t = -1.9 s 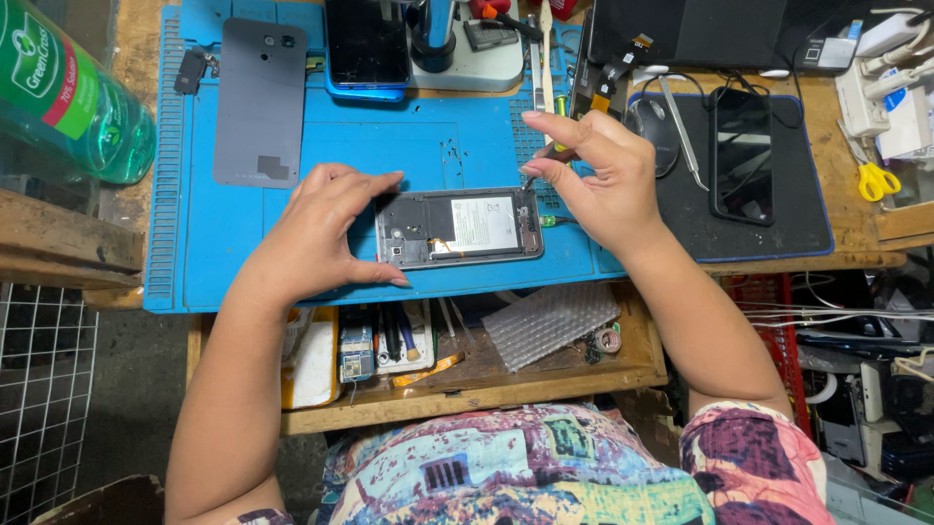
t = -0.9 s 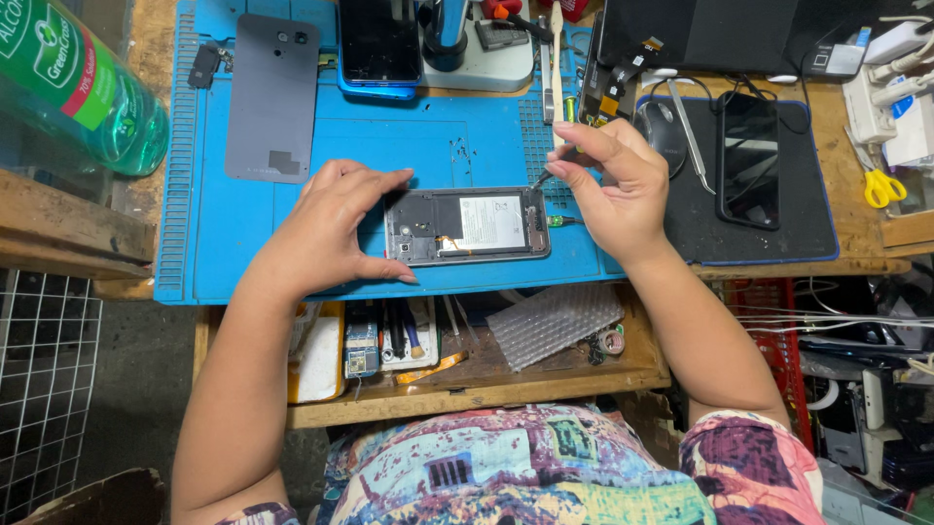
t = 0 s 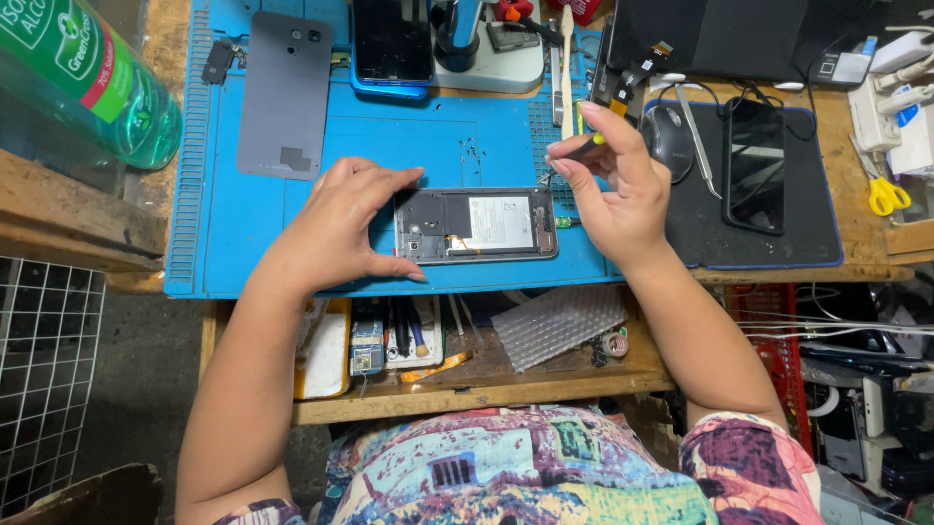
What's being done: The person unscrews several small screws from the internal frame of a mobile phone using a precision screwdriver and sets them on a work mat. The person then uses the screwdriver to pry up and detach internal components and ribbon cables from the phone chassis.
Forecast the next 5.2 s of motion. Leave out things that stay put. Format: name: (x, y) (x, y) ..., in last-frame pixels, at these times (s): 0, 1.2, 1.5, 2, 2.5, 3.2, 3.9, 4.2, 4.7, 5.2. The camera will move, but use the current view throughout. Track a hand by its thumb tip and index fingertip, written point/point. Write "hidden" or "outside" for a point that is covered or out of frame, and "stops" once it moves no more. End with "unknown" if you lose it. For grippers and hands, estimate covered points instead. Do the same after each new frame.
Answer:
black precision screwdriver with yellow cap: (575, 155) (528, 171) (437, 182) (429, 193) (481, 145) (455, 161) (433, 155) (429, 156) (432, 159) (438, 161)
left hand: (419, 281)/(419, 174) (416, 283)/(418, 175) (417, 285)/(402, 143) (415, 284)/(400, 142) (413, 280)/(415, 173) (413, 280)/(418, 184) (412, 278)/(414, 186) (414, 278)/(414, 187) (413, 278)/(415, 186) (414, 281)/(411, 167)
right hand: (557, 161)/(584, 104) (526, 184)/(528, 175) (438, 190)/(442, 180) (440, 196)/(431, 186) (457, 156)/(450, 127) (449, 159)/(451, 123) (413, 170)/(405, 121) (424, 169)/(404, 127) (418, 173)/(415, 139) (412, 186)/(419, 131)

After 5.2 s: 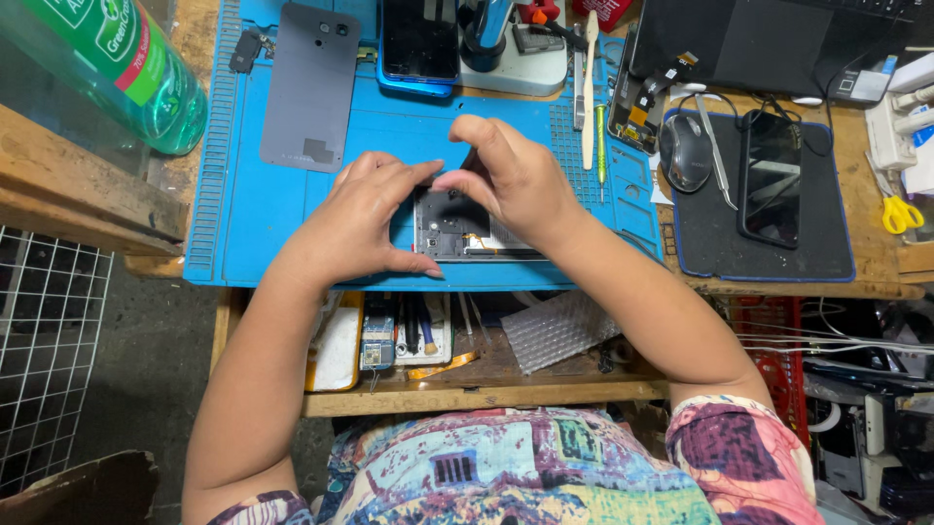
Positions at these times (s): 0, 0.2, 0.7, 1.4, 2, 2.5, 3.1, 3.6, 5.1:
black precision screwdriver with yellow cap: (468, 160) (469, 160) (541, 122) (569, 125) (559, 112) (560, 112) (570, 111) (520, 124) (515, 118)
left hand: (437, 279)/(440, 165) (437, 279)/(438, 160) (438, 279)/(441, 164) (440, 277)/(444, 164) (440, 279)/(444, 166) (438, 279)/(442, 164) (442, 278)/(442, 169) (451, 190)/(442, 159) (422, 156)/(426, 133)
right hand: (441, 184)/(453, 131) (456, 178)/(450, 133) (524, 135)/(552, 79) (554, 135)/(581, 72) (543, 124)/(571, 63) (543, 124)/(573, 63) (551, 122)/(588, 61) (506, 138)/(537, 76) (498, 130)/(536, 73)

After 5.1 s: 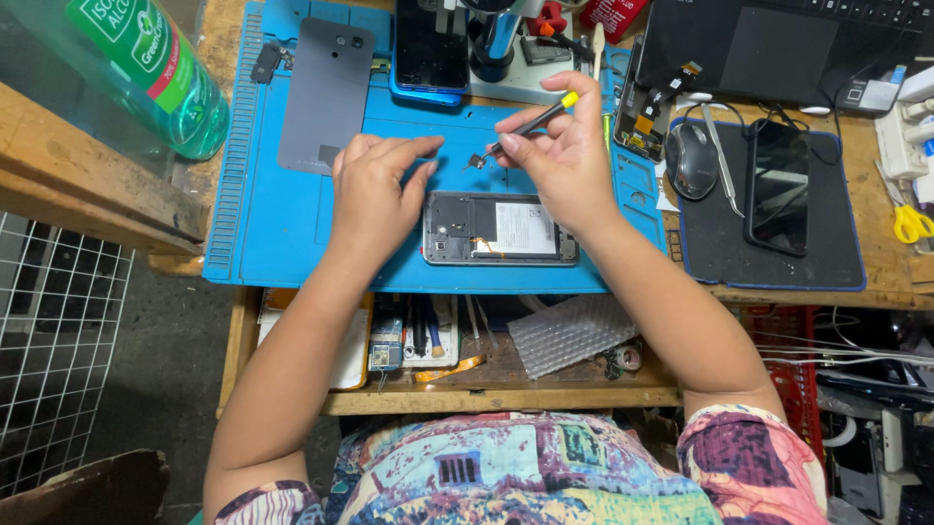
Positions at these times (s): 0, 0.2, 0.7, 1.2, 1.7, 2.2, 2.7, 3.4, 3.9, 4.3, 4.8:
black precision screwdriver with yellow cap: (525, 128) (500, 140) (487, 149) (484, 152) (482, 154) (448, 167) (444, 155) (443, 162) (442, 163) (441, 162) (541, 104)
left hand: (436, 163)/(440, 142) (407, 181)/(415, 168) (417, 195)/(424, 186) (421, 191)/(429, 183) (417, 196)/(424, 188) (434, 253)/(429, 165) (437, 275)/(433, 162) (434, 276)/(429, 152) stops
right hand: (509, 139)/(546, 85) (486, 153)/(515, 99) (473, 160)/(498, 111) (474, 162)/(495, 113) (468, 167)/(485, 116) (434, 185)/(428, 132) (429, 166)/(427, 124) (429, 181)/(423, 136) (432, 177)/(420, 137) (431, 187)/(415, 131) (520, 119)/(537, 52)

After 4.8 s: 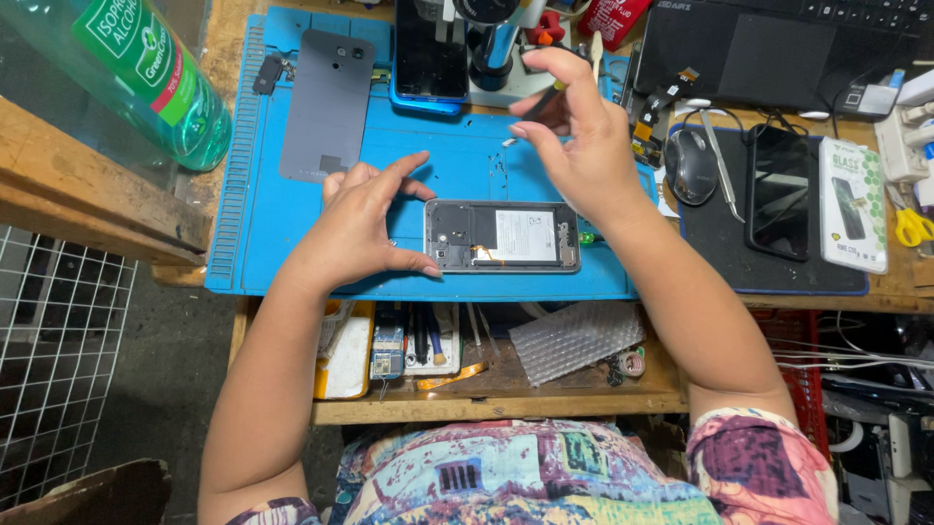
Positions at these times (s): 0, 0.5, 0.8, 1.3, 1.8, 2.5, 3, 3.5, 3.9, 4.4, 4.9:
black precision screwdriver with yellow cap: (537, 111) (564, 126) (556, 108) (550, 115) (544, 125) (477, 168) (473, 172) (473, 172) (456, 182) (433, 182) (431, 177)
right hand: (517, 126)/(531, 60) (541, 136)/(569, 76) (532, 118)/(564, 67) (529, 127)/(558, 74) (532, 125)/(572, 87) (461, 180)/(491, 135) (457, 185)/(485, 140) (456, 186)/(484, 142) (448, 198)/(453, 152) (422, 205)/(409, 159) (409, 195)/(408, 151)

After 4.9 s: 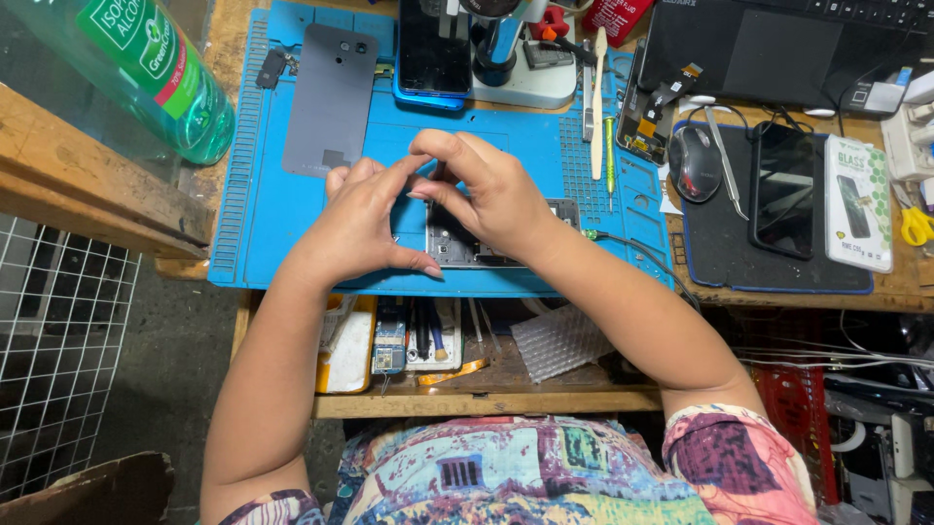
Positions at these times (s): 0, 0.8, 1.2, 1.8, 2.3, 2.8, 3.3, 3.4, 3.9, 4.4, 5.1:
black precision screwdriver with yellow cap: (436, 172) (432, 171) (432, 175) (585, 114) (560, 112) (561, 109) (574, 104) (575, 103) (493, 164) (487, 175) (471, 170)
right hand: (414, 191)/(414, 146) (420, 188)/(407, 146) (421, 195)/(400, 142) (572, 123)/(591, 58) (542, 125)/(567, 71) (543, 122)/(572, 66) (556, 114)/(591, 57) (557, 111)/(593, 52) (481, 179)/(499, 121) (478, 190)/(493, 131) (460, 188)/(465, 124)

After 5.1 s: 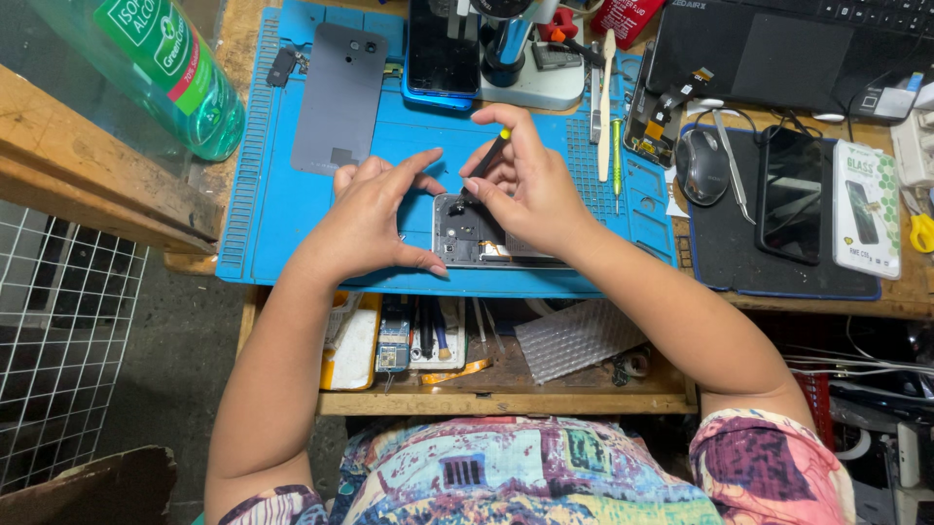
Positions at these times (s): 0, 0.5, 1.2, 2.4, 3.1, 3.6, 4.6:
black precision screwdriver with yellow cap: (483, 166) (492, 161) (462, 182) (462, 178) (590, 128) (567, 129) (501, 159)
left hand: (444, 284)/(441, 152) (443, 284)/(440, 152) (444, 281)/(441, 155) (446, 279)/(445, 154) (447, 282)/(446, 148) (448, 280)/(447, 148) (455, 209)/(450, 184)
right hand: (472, 184)/(478, 120) (480, 176)/(493, 114) (446, 206)/(444, 152) (452, 197)/(441, 146) (573, 140)/(601, 92) (548, 141)/(572, 96) (488, 176)/(507, 127)

